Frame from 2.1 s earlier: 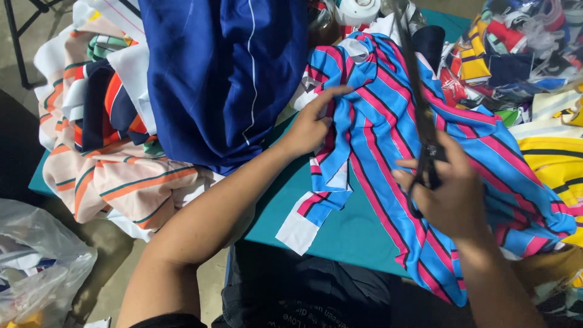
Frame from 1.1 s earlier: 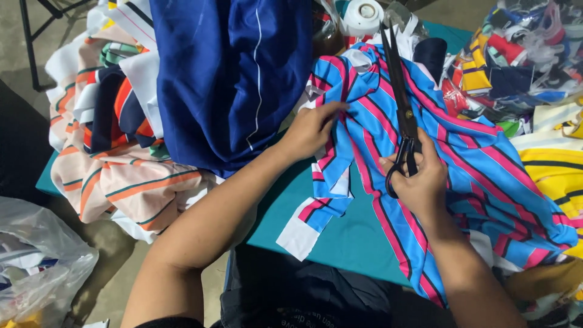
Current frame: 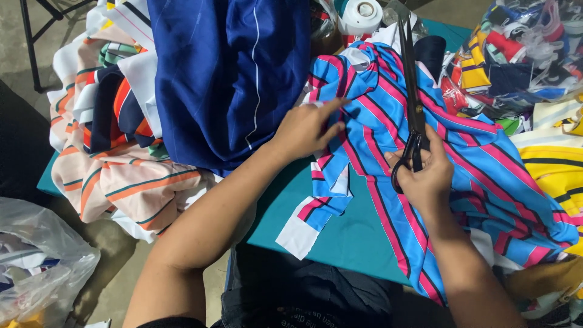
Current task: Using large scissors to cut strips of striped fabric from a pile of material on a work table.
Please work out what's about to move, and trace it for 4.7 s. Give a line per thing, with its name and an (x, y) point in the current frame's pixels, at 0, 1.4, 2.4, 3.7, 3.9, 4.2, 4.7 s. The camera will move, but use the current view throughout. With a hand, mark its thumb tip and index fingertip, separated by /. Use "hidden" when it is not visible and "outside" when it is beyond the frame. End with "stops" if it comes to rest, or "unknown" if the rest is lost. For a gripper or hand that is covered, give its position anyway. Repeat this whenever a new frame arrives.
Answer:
large black scissors: (415, 111) (413, 111) (418, 111) (422, 110) (434, 110) (416, 114) (417, 113)
left hand: (344, 126)/(347, 102) (330, 121)/(352, 111) (339, 130)/(351, 97) (330, 131)/(336, 118) (353, 118)/(343, 111) (344, 133)/(337, 128) (348, 153)/(352, 156)
right hand: (390, 154)/(423, 124) (391, 157)/(422, 126) (394, 155)/(425, 125) (395, 155)/(429, 123) (398, 151)/(440, 119) (386, 157)/(424, 123) (387, 156)/(421, 122)

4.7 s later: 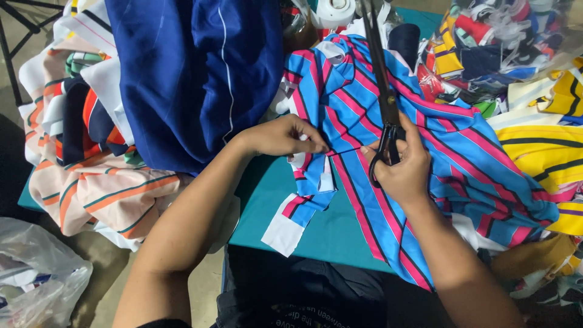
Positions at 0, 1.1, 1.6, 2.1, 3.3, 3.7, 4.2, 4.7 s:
large black scissors: (389, 102) (362, 108) (360, 109) (372, 105) (393, 99) (399, 111) (401, 67) (385, 129)
left hand: (323, 147)/(328, 150) (313, 111)/(321, 86) (316, 122)/(330, 117) (319, 111)/(328, 90) (329, 137)/(342, 133) (316, 133)/(348, 134) (320, 128)/(343, 123) (319, 115)/(340, 105)
right hand: (364, 147)/(394, 111) (363, 162)/(377, 119) (363, 164)/(375, 120) (363, 155)/(383, 119) (376, 148)/(411, 109) (397, 168)/(380, 130) (376, 108)/(390, 59) (357, 180)/(386, 146)

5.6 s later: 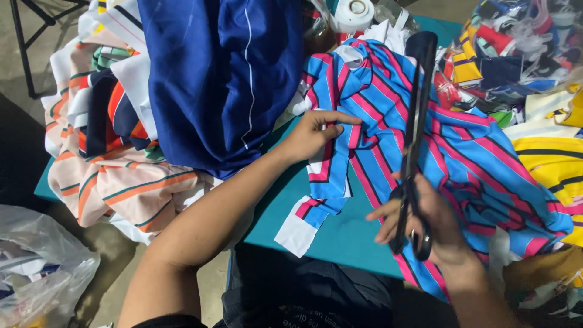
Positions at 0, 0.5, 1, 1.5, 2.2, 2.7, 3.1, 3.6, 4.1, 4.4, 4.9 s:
large black scissors: (411, 155) (374, 204) (380, 222) (369, 217) (364, 204) (362, 186) stops
left hand: (344, 127)/(362, 121) (348, 126)/(358, 111) (349, 128)/(353, 98) (351, 134)/(355, 96) (350, 137)/(351, 88) (353, 146)/(352, 86) (353, 149)/(354, 89) (355, 151)/(355, 89) (355, 151)/(355, 89) (355, 152)/(356, 90) (356, 141)/(359, 92)
right hand: (420, 200)/(391, 178) (406, 266)/(362, 227) (406, 277)/(394, 313) (409, 279)/(366, 230) (391, 260)/(359, 219) (365, 239)/(350, 199) (365, 237)/(352, 198) (366, 234)/(353, 200) (360, 238)/(352, 199) (356, 239)/(351, 200) (352, 240)/(353, 200)

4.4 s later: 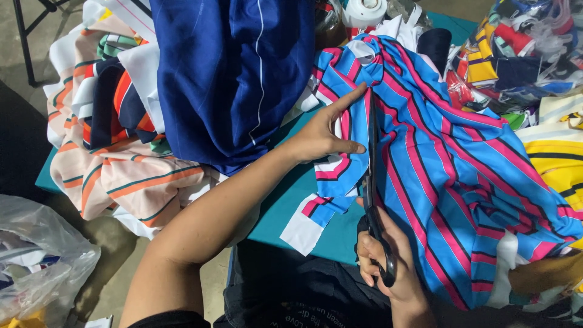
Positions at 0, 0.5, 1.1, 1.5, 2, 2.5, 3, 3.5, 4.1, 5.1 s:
large black scissors: (371, 184) (369, 185) (367, 185) (368, 183) (366, 185) (364, 186) (364, 186) (364, 184) (366, 181) (370, 197)
left hand: (363, 150)/(365, 86) (365, 138)/(369, 88) (361, 136)/(364, 83) (363, 143)/(359, 76) (356, 113)/(362, 83) (352, 110)/(355, 86) (355, 126)/(355, 75) (357, 131)/(353, 69) (359, 137)/(354, 69) (342, 123)/(347, 71)
right hand: (361, 237)/(357, 198) (358, 239)/(358, 198) (359, 238)/(356, 198) (359, 232)/(356, 195) (355, 235)/(356, 197) (354, 238)/(354, 200) (356, 238)/(354, 200) (358, 236)/(354, 198) (358, 233)/(354, 195) (362, 255)/(364, 208)

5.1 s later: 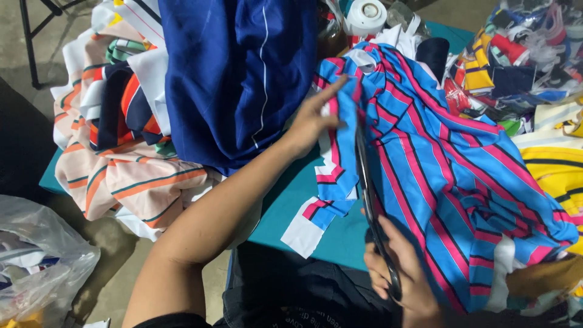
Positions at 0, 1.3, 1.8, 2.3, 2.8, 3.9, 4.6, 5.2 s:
large black scissors: (370, 199) (388, 73) (384, 100) (404, 94) (397, 104) (387, 98) (375, 57) (372, 67)
left hand: (343, 126)/(348, 75) (329, 111)/(349, 106) (330, 120)/(350, 80) (337, 112)/(347, 102) (337, 103)/(349, 88) (337, 109)/(355, 88) (343, 117)/(358, 99) (334, 109)/(352, 83)
right hand: (362, 255)/(364, 209) (376, 132)/(400, 88) (384, 151)/(396, 119) (385, 137)/(408, 106) (390, 143)/(402, 108) (371, 134)/(395, 107) (364, 109)/(378, 60) (360, 118)/(376, 81)

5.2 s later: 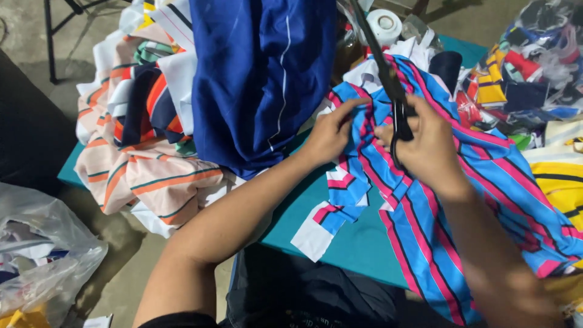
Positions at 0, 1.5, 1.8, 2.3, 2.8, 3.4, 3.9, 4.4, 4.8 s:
large black scissors: (392, 84) (421, 119) (527, 129) (501, 122) (524, 127) (461, 122) (434, 120) (460, 110) (417, 112)
left hand: (350, 122)/(369, 98) (355, 130)/(370, 88) (363, 134)/(361, 81) (372, 188)/(385, 168) (375, 140)/(362, 141) (371, 126)/(361, 110) (368, 141)/(377, 125) (372, 140)/(364, 138) (380, 151)/(389, 141)
right hand: (378, 132)/(395, 97) (409, 152)/(429, 137) (472, 143)/(516, 139) (451, 142)/(494, 133) (464, 139)/(498, 133) (422, 146)/(462, 132) (408, 155)/(429, 133) (428, 141)/(460, 124) (404, 149)/(428, 135)

